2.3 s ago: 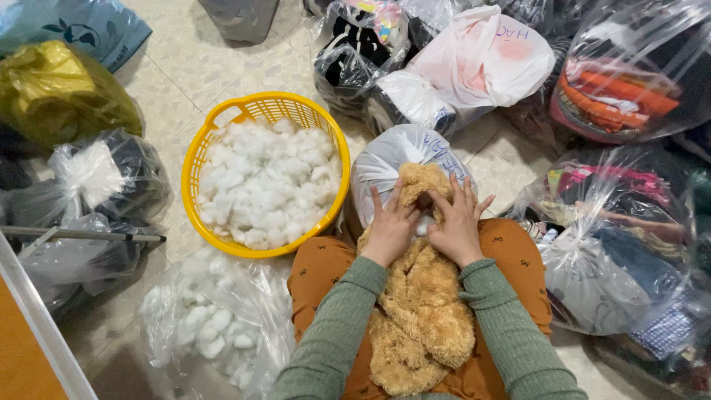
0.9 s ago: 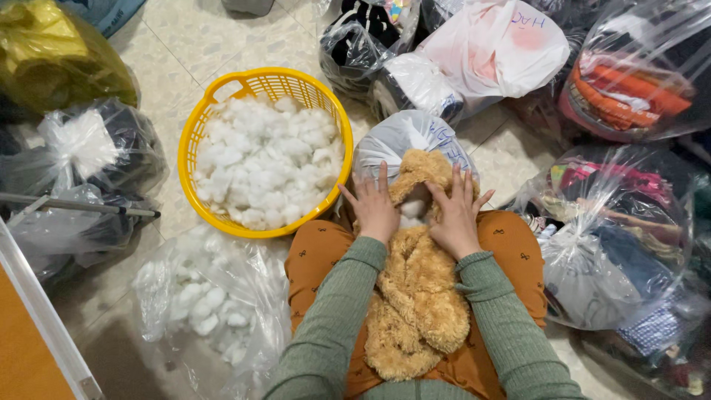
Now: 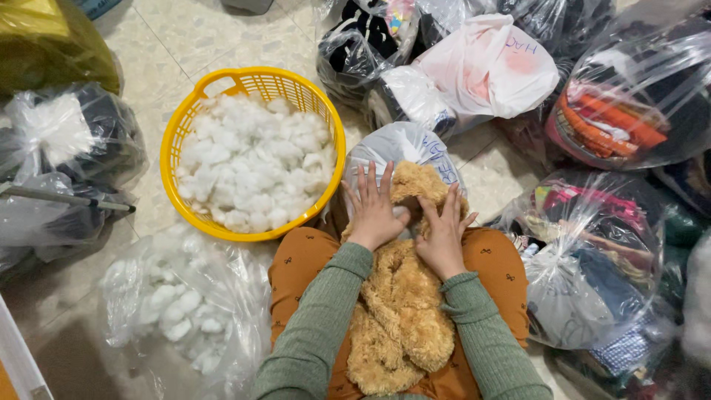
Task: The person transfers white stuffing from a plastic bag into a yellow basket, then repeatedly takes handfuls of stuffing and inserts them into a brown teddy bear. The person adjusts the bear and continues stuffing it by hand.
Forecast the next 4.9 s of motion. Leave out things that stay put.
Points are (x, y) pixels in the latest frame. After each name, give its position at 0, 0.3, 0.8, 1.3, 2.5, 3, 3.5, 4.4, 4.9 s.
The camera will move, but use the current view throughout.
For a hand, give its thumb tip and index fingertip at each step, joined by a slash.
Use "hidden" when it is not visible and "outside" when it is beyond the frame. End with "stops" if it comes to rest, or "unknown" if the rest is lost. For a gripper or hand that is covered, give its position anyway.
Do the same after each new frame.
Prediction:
clump of white stuffing: hidden hidden hidden hidden hidden hidden (272, 153) (416, 211) hidden
left hand: (407, 214)/(387, 163) (391, 206)/(378, 161) (396, 210)/(371, 165) (380, 213)/(382, 179) (316, 168)/(294, 151) (259, 192)/(263, 191) (267, 167)/(266, 154) (409, 239)/(414, 229) (383, 219)/(377, 176)
right hand: (418, 237)/(419, 198) (417, 238)/(417, 200) (417, 237)/(417, 198) (417, 238)/(416, 199) (413, 226)/(404, 191) (411, 225)/(403, 188) (411, 229)/(406, 192) (424, 232)/(420, 194) (420, 234)/(413, 196)

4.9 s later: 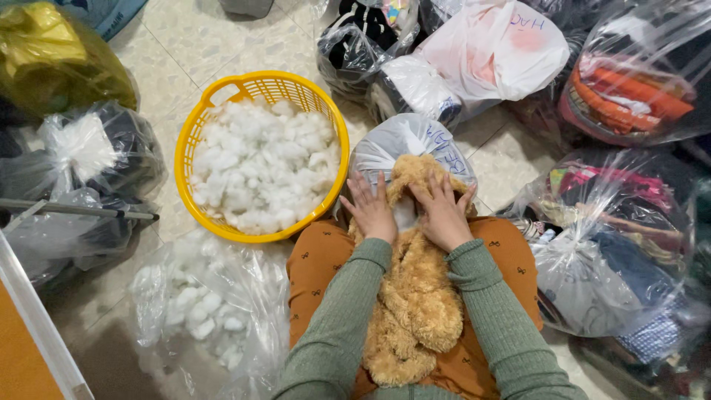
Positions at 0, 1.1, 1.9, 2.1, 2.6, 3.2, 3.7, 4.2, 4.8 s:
left hand: (386, 209)/(375, 167) (396, 209)/(363, 169) (377, 204)/(377, 195) (402, 204)/(370, 167) (399, 210)/(361, 169) (401, 207)/(354, 169) (306, 181)/(284, 161) (312, 192)/(315, 167) (288, 164)/(287, 151)

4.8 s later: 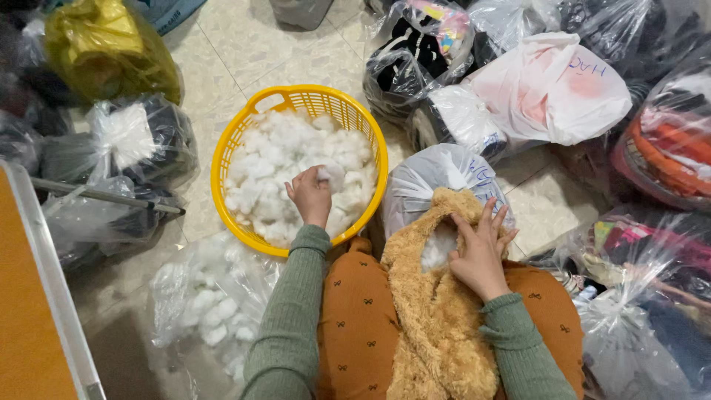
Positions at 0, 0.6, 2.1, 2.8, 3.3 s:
brown teddy bear: (439, 302) (445, 315) (438, 313) stops
clump of white stuffing: (331, 177) (450, 239) hidden hidden hidden
left hand: (323, 181)/(324, 168) (439, 244)/(442, 228) (416, 231)/(411, 224) (433, 245)/(414, 198) (406, 205)/(370, 167)

